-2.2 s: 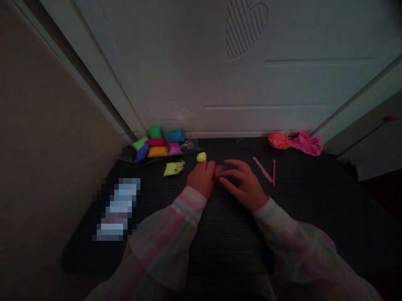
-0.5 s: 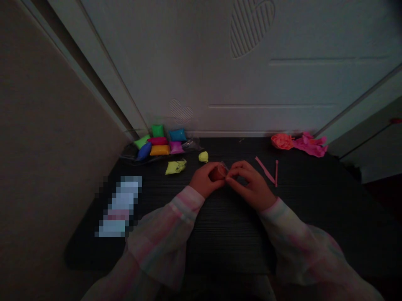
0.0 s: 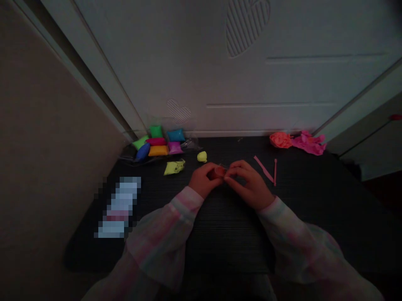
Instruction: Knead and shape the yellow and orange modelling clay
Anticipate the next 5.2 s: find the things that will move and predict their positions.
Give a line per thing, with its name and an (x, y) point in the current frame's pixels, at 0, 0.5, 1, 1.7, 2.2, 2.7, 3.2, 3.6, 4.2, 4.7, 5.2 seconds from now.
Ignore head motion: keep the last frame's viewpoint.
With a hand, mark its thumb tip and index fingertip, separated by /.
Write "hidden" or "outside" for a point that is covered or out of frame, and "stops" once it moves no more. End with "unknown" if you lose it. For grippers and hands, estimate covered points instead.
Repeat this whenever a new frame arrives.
small clear bag of orange clay: (219, 172) (219, 170) (221, 179) (221, 172) (216, 174) (217, 174) (219, 175) (222, 180) (222, 179) (218, 176) (219, 176)
left hand: (224, 180)/(223, 172) (227, 179)/(223, 171) (224, 176)/(228, 171) (228, 181)/(226, 166) (223, 177)/(220, 174) (223, 177)/(222, 173) (225, 179)/(221, 177) (230, 190)/(227, 178) (231, 188)/(226, 177) (220, 181)/(219, 172) (219, 182)/(219, 173)
right hand: (228, 180)/(226, 179) (231, 174)/(230, 173) (234, 171)/(232, 170) (229, 172)/(226, 167) (228, 174)/(223, 169) (228, 174)/(222, 170) (226, 175)/(223, 173) (228, 174)/(224, 175) (230, 174)/(227, 175) (226, 178)/(221, 172) (227, 176)/(221, 172)

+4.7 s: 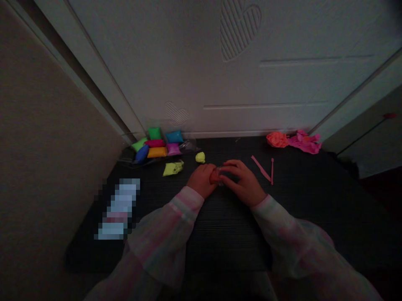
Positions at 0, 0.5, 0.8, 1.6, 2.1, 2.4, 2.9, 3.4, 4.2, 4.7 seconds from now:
small clear bag of orange clay: (216, 176) (217, 176) (216, 173) (216, 177) (215, 176) (215, 176) (206, 174) (213, 178) (222, 179) (221, 183)
lump of orange modelling clay: hidden hidden hidden hidden hidden hidden hidden (218, 177) (219, 165) (221, 170)
left hand: (218, 181)/(217, 172) (217, 182)/(217, 173) (217, 180)/(215, 172) (220, 177)/(216, 176) (219, 177)/(214, 179) (218, 176)/(213, 177) (214, 168)/(207, 178) (217, 179)/(216, 178) (220, 174)/(224, 171) (220, 178)/(221, 178)
right hand: (223, 177)/(219, 172) (224, 176)/(219, 172) (222, 175)/(221, 176) (236, 167)/(230, 166) (227, 175)/(223, 172) (227, 175)/(222, 173) (226, 174)/(222, 172) (217, 185)/(215, 172) (223, 176)/(219, 168) (222, 180)/(222, 179)

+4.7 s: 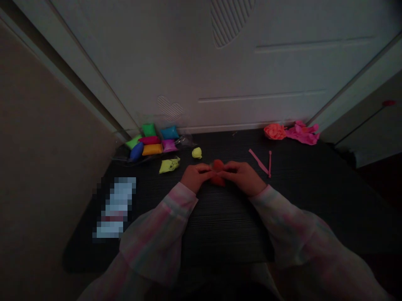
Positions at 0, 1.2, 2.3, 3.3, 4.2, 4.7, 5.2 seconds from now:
small clear bag of orange clay: (218, 178) (215, 173) (219, 178) (209, 168) (200, 161) (191, 161) (193, 159)
lump of orange modelling clay: (218, 165) (218, 156) (220, 163) (223, 162) (234, 152) (222, 160) (221, 169)
left hand: (217, 173)/(218, 173) (212, 166)/(210, 163) (215, 168)/(216, 167) (213, 176)/(216, 165) (200, 168)/(202, 154) (192, 160)/(193, 151) (200, 162)/(196, 151)
right hand: (219, 174)/(218, 174) (222, 171)/(219, 171) (220, 169)/(221, 170) (221, 169)/(219, 158) (236, 155)/(235, 148) (226, 163)/(224, 157) (222, 166)/(219, 167)

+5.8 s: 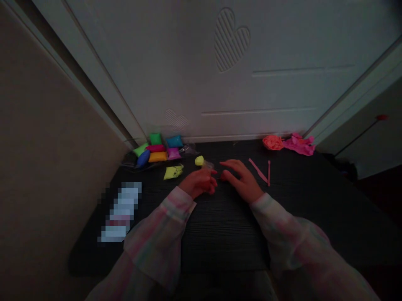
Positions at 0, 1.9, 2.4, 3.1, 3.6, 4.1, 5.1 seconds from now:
small clear bag of orange clay: (208, 171) (214, 172) (216, 171) (219, 172) (219, 173) stops
left hand: (210, 178)/(217, 173) (213, 172)/(214, 168) (210, 170)/(213, 165) (214, 173)/(217, 167) (214, 171)/(217, 168) (214, 171)/(217, 169) (216, 175)/(218, 168)
right hand: (225, 174)/(221, 165) (223, 178)/(222, 180) (226, 173)/(223, 166) (226, 172)/(227, 170) (226, 172)/(227, 170) (226, 173)/(227, 171) (226, 172)/(223, 171)

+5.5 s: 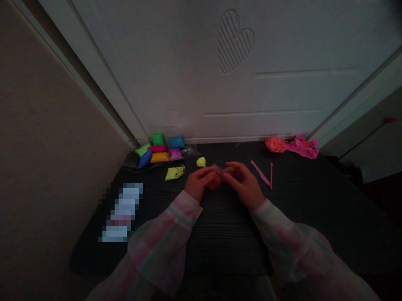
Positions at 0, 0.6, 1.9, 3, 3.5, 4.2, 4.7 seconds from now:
small clear bag of orange clay: (214, 178) (214, 181) (215, 183) (218, 186) (216, 186) (219, 177) (184, 156)
left hand: (215, 174)/(217, 169) (212, 173)/(215, 172) (217, 176)/(218, 176) (219, 179)/(220, 178) (218, 178)/(217, 177) (217, 176)/(217, 171) (184, 155)/(184, 155)
right hand: (225, 177)/(224, 167) (225, 177)/(223, 175) (224, 179)/(222, 179) (223, 180)/(222, 181) (223, 181)/(221, 180) (229, 172)/(226, 171) (220, 183)/(216, 177)

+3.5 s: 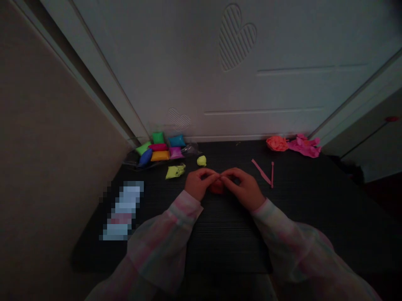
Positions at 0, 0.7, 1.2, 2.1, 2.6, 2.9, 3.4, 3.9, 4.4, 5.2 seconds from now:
small clear bag of orange clay: (217, 185) (220, 176) (185, 155) (186, 148) stops
lump of orange modelling clay: hidden hidden (222, 181) (226, 176) (224, 176) (225, 177) (213, 173) (216, 175) (218, 173) (222, 178)
left hand: (218, 177)/(218, 176) (218, 175)/(218, 169) (185, 153)/(184, 153) (225, 183)/(221, 168) (222, 184)/(221, 171) (225, 188)/(222, 169) (214, 174)/(217, 172) (215, 175)/(219, 173) (219, 180)/(224, 171) (222, 180)/(221, 173)
right hand: (224, 180)/(222, 179) (230, 171)/(226, 170) (221, 181)/(217, 176) (238, 164)/(227, 172) (222, 177)/(220, 180) (224, 176)/(221, 190) (228, 172)/(218, 183) (217, 187)/(220, 165) (223, 179)/(222, 167) (233, 170)/(224, 168)

